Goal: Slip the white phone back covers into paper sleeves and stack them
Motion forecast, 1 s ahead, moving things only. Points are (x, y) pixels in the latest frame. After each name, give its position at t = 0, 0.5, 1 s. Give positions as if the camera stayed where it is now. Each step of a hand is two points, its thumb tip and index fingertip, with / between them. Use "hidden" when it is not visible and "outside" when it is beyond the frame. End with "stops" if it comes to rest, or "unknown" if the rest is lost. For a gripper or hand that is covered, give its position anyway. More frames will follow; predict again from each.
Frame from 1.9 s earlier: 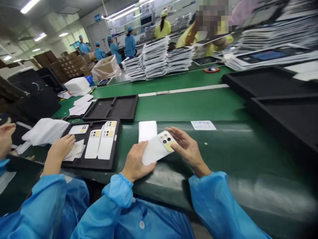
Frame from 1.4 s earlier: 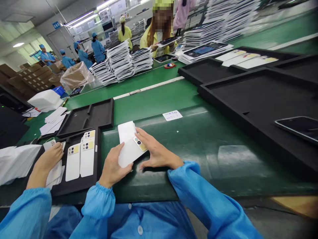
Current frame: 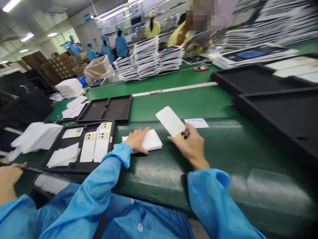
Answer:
white phone back cover: (172, 123) (166, 125) (164, 126)
stack of white paper sleeves: (145, 141) (140, 144) (139, 137)
left hand: (145, 154)/(148, 128) (143, 156)/(147, 130) (139, 148)/(145, 128)
right hand: (168, 136)/(183, 123) (165, 138)/(178, 124) (164, 139)/(176, 125)

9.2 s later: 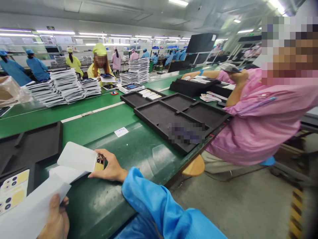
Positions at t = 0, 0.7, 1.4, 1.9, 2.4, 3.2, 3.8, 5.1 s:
white phone back cover: (82, 159) (85, 166) (83, 169) (83, 176) (79, 181) (67, 196) (56, 199) (72, 173)
white paper sleeve: (32, 209) (34, 200) (37, 198) (38, 192) (43, 194) (52, 197) (50, 199) (70, 171)
left hand: (58, 188)/(46, 186) (50, 185)/(49, 186) (45, 189)/(51, 187) (52, 186)/(53, 186) unknown
right hand: (87, 180)/(92, 152) (91, 177)/(94, 157) (91, 179)/(92, 158) (92, 181)/(88, 163) (91, 185)/(86, 167) (81, 210)/(79, 176) (81, 211)/(79, 174) (87, 172)/(92, 180)

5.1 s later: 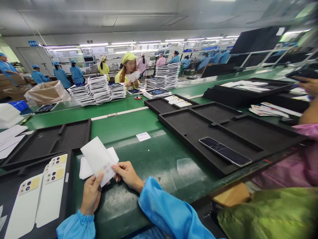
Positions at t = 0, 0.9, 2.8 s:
white phone back cover: (100, 163) (104, 175) (108, 174)
white paper sleeve: (99, 161) (103, 174) (107, 173)
left hand: (105, 174)/(105, 170) (105, 177)/(105, 175) (2, 227)/outside
right hand: (112, 166)/(115, 175) (113, 181)/(120, 188) (115, 178)/(118, 177)

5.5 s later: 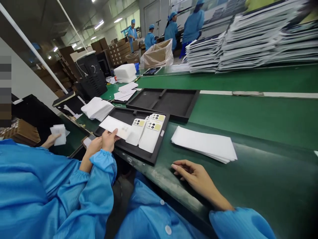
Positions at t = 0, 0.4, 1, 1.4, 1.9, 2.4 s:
white phone back cover: (136, 131) (136, 131) (136, 129) (136, 128) (145, 127) (177, 157)
left hand: (118, 128)/(115, 128) (110, 127)/(99, 122) (140, 130)/(133, 124) (140, 130)/(133, 122) (143, 135)/(140, 121) (163, 162)/(178, 146)
right hand: (172, 164)/(172, 166) (173, 164)/(171, 166) (172, 163)/(170, 165) (172, 163)/(169, 165) (174, 160)/(171, 162) (181, 168)/(188, 142)

